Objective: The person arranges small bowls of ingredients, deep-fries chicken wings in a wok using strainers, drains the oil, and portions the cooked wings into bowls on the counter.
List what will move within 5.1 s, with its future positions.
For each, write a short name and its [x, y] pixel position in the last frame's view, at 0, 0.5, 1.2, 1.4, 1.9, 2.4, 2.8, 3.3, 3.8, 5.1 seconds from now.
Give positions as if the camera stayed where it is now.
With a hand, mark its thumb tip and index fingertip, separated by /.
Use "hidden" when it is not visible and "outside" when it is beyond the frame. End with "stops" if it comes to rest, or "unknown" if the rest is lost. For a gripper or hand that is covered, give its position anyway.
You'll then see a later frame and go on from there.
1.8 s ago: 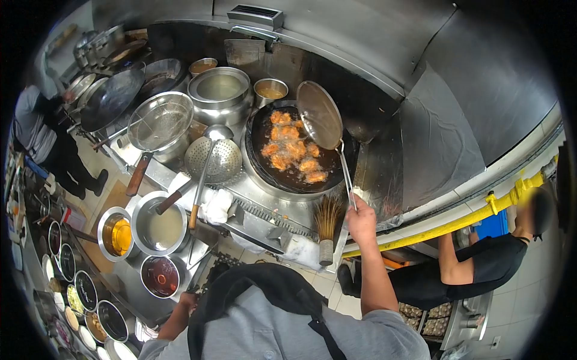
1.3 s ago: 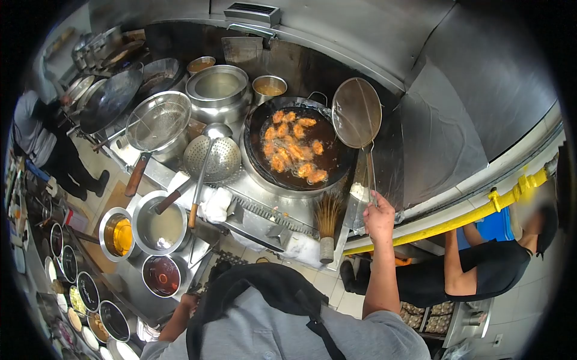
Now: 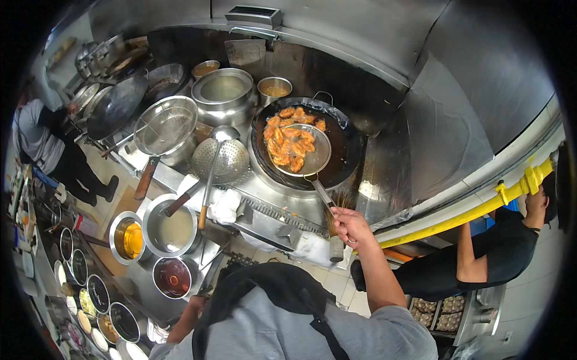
fine mesh strainer with metal handle: [307, 155] [307, 156] [303, 148] [287, 138] [233, 151] [315, 108] [337, 152] [309, 139] [299, 142] [294, 138]
long steel ladle with wooden grip: [214, 167] [214, 167] [205, 161] [199, 147] [158, 118] [168, 115] [174, 121] [176, 123] [179, 125] [159, 138]
batch of fried chicken wings: [290, 147] [291, 148] [290, 144] [271, 135] [225, 159] [222, 163] stops
small bunch of fried chicken wings: [296, 116] [296, 116] [296, 116] [296, 116] [296, 116] [296, 116] [296, 116] [307, 130] [296, 133] [282, 131]
left hand: [209, 298]/[209, 301] [211, 297]/[210, 296] [196, 200]/[199, 206] [205, 183]/[200, 187] [166, 189]/[164, 181] [172, 194]/[172, 184] [177, 206]/[176, 195] [174, 221]/[172, 208] [177, 220]/[177, 207] [169, 229]/[167, 216]
right hand: [336, 216]/[333, 210] [340, 222]/[335, 215] [334, 228]/[332, 219] [318, 220]/[316, 211] [263, 207]/[262, 194] [332, 196]/[333, 182] [338, 208]/[336, 203] [324, 193]/[323, 193] [328, 209]/[326, 204] [323, 214]/[320, 205]

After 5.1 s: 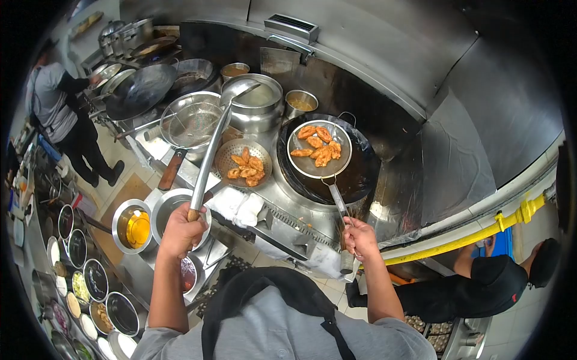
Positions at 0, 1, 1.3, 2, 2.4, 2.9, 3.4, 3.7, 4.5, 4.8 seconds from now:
fine mesh strainer with metal handle: [320, 153] [268, 147] [269, 129] [334, 168] [334, 169] [334, 169] [334, 169] [334, 169] hidden hidden
long steel ladle with wooden grip: [220, 131] [206, 139] [208, 138] [241, 146] [282, 173] [288, 181] [279, 200] [295, 207] outside outside
perforated steel skimmer with dark handle: [242, 166] [242, 166] [242, 166] [242, 166] [242, 165] [245, 161] [245, 174] [234, 187] outside outside
batch of fried chicken wings: [246, 167] [246, 167] [246, 167] [246, 167] [245, 166] [248, 161] [247, 172] [243, 182] outside outside
small bunch of fried chicken wings: [318, 146] [243, 155] hidden hidden hidden hidden hidden hidden outside outside
left hand: [205, 226]/[204, 212] [201, 226]/[199, 212] [200, 222]/[200, 209] [246, 226]/[242, 217] [219, 200]/[203, 187] [221, 203]/[218, 204] [227, 228]/[222, 231] [236, 266]/[233, 265] outside outside
right hand: [348, 227]/[345, 219] [303, 219]/[302, 206] [307, 214]/[305, 200] [329, 218]/[339, 203] [287, 213]/[291, 198] [291, 229]/[297, 218] [292, 229]/[288, 228] [317, 239]/[307, 235] outside/[267, 359] outside

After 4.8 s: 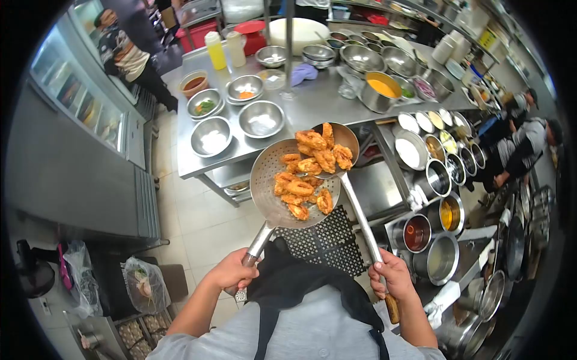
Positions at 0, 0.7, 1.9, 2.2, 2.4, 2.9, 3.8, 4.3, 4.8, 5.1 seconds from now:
long steel ladle with wooden grip: [358, 209] [283, 151] [303, 132] [299, 121] [300, 112] [276, 144] [244, 185] [244, 139] [242, 130] [242, 142]
perforated steel skimmer with dark handle: [292, 186] [218, 190] [224, 197] [227, 196] [228, 197] [217, 201] [199, 212] [191, 204] [192, 217] [190, 221]
batch of fried chicken wings: [300, 191] [228, 192] [231, 195] [234, 195] [235, 195] [225, 199] [204, 205] [197, 202] [197, 215] [196, 218]
small bunch of fried chicken wings: [323, 149] [247, 118] [261, 118] stops
left hand: [260, 276]/[262, 263] [214, 279]/[215, 268] [256, 280]/[251, 272] [261, 278]/[256, 270] [262, 277]/[257, 269] [256, 275]/[252, 268] [247, 277]/[245, 270] [237, 275]/[233, 268] [239, 282]/[236, 276] [238, 281]/[236, 275]
right hand: [380, 265]/[373, 251] [320, 190]/[310, 187] [328, 161]/[324, 150] [324, 154]/[324, 137] [326, 145]/[325, 127] [329, 170]/[318, 157] [288, 185]/[282, 192] [278, 149]/[271, 152] [278, 157]/[275, 139] [288, 166]/[279, 151]

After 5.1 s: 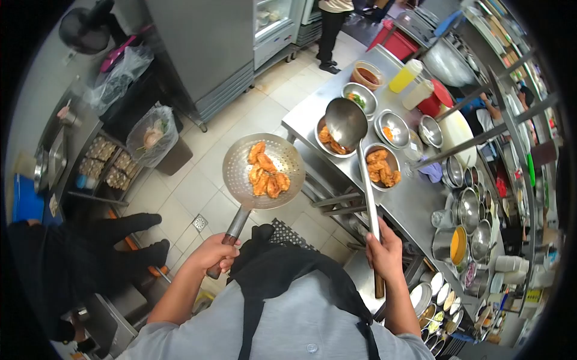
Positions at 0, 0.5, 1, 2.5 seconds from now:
long steel ladle with wooden grip: [365, 178] [309, 199] [295, 205] [380, 162]
perforated steel skimmer with dark handle: [262, 174] [267, 172] [265, 180] [282, 170]
batch of fried chicken wings: [266, 174] [268, 169] [257, 179] [289, 161]
left hand: [236, 252]/[238, 244] [238, 252]/[239, 244] [244, 240]/[244, 237] [250, 241]/[251, 236]
right hand: [369, 236]/[375, 217] [330, 241]/[327, 226] [323, 235]/[315, 233] [370, 222]/[381, 206]

